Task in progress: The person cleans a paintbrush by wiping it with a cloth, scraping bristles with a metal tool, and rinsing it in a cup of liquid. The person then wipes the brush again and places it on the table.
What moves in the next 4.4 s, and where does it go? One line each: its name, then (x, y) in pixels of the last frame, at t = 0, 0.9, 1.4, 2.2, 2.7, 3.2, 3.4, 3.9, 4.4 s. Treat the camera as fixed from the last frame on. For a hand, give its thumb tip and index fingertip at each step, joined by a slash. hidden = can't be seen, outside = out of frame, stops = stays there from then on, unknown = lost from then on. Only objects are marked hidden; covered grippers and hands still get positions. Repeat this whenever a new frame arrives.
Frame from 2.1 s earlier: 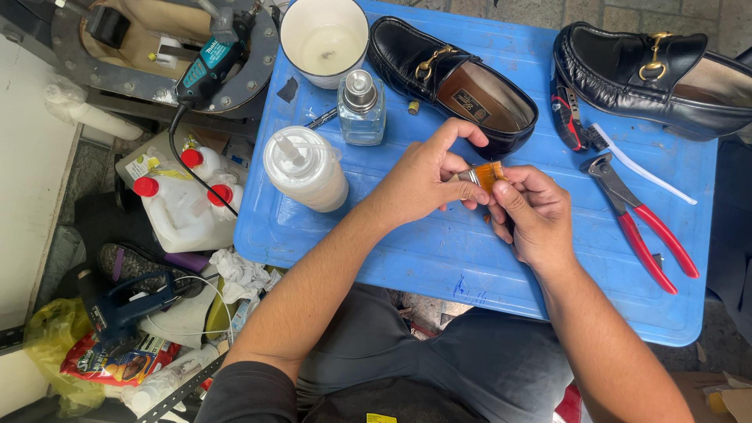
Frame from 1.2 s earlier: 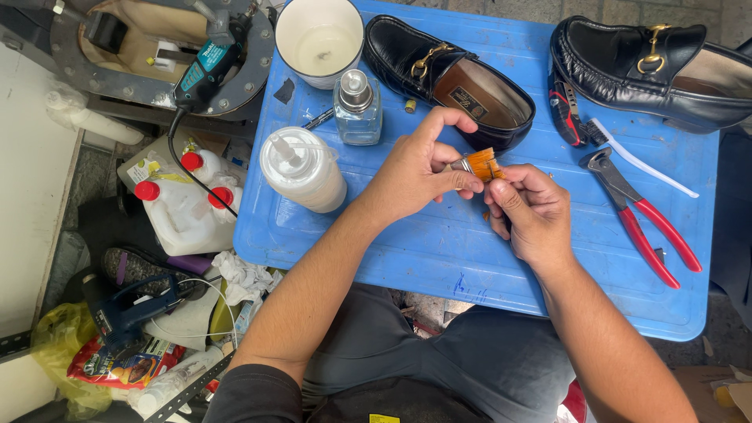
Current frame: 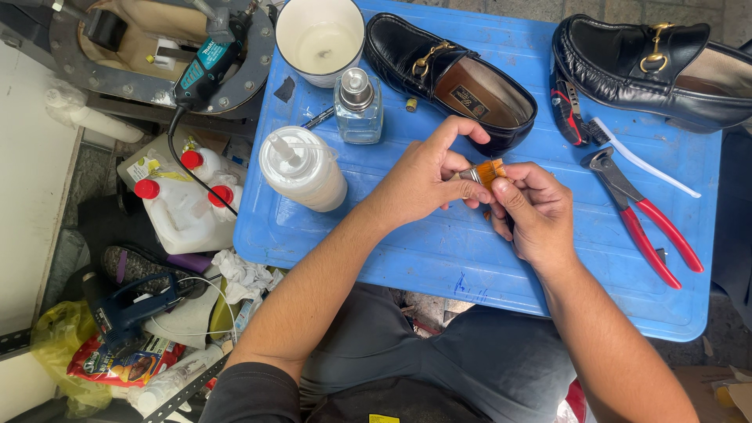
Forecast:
paintbrush with orange bristles: (481, 174) (479, 167) (480, 176) (475, 169) (476, 172) (463, 158) (476, 174) (471, 179) (502, 181)
black metal thread snips: (509, 220) (509, 219) (511, 221) (507, 220) (507, 218) (522, 216) (536, 188) (562, 210) hidden
left hand: (489, 195)/(481, 140) (488, 187)/(478, 130) (490, 196)/(484, 137) (484, 189)/(475, 128) (486, 193)/(479, 135) (471, 174)/(463, 128) (480, 190)/(476, 143) (479, 198)/(478, 160) (509, 197)/(506, 183)
right hand: (502, 181)/(492, 176) (504, 182)/(494, 179) (504, 181)/(494, 178) (501, 182)/(493, 179) (500, 181)/(490, 175) (511, 187)/(502, 166) (505, 193)/(511, 166) (540, 201)/(543, 201) (676, 301)/(678, 287)

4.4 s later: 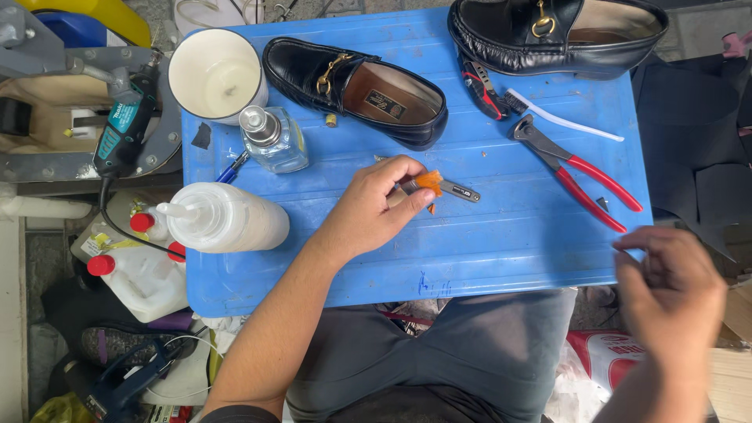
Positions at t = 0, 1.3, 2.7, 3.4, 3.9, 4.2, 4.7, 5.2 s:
paintbrush with orange bristles: (423, 183) (398, 165) (405, 177) (408, 177) (403, 173) (404, 175) (396, 170) (398, 171)
black metal thread snips: hidden (437, 183) (434, 187) (433, 188) (435, 187) (433, 178) (443, 189) (470, 151)
left hand: (433, 198)/(428, 183) (399, 170)/(399, 166) (411, 185)/(406, 177) (414, 188)/(409, 181) (411, 183)/(407, 177) (413, 185)/(408, 177) (400, 173)/(401, 161) (405, 178)/(397, 163)
right hand: (612, 256)/(610, 242) (439, 169)/(416, 156) (432, 179)/(414, 159) (431, 177)/(412, 160) (431, 178)/(415, 162) (427, 177)/(413, 155) (437, 176)/(416, 159) (448, 160)/(445, 164)

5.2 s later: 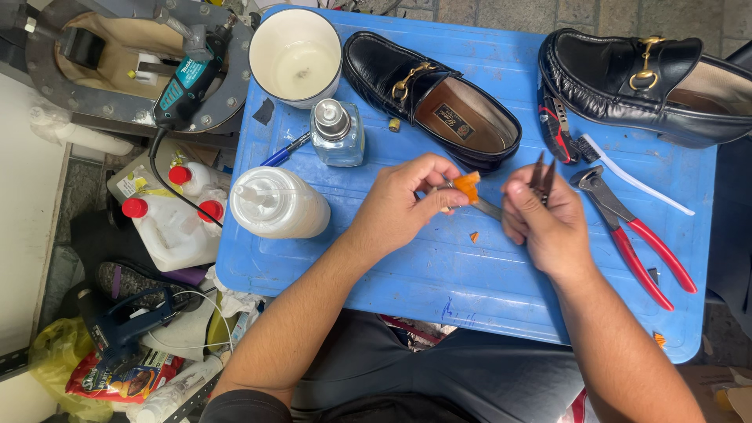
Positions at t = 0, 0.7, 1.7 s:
black metal thread snips: (541, 184) (490, 202) (488, 203)
right hand: (514, 188)/(508, 191) (491, 206)/(471, 185) (493, 204)/(474, 180)

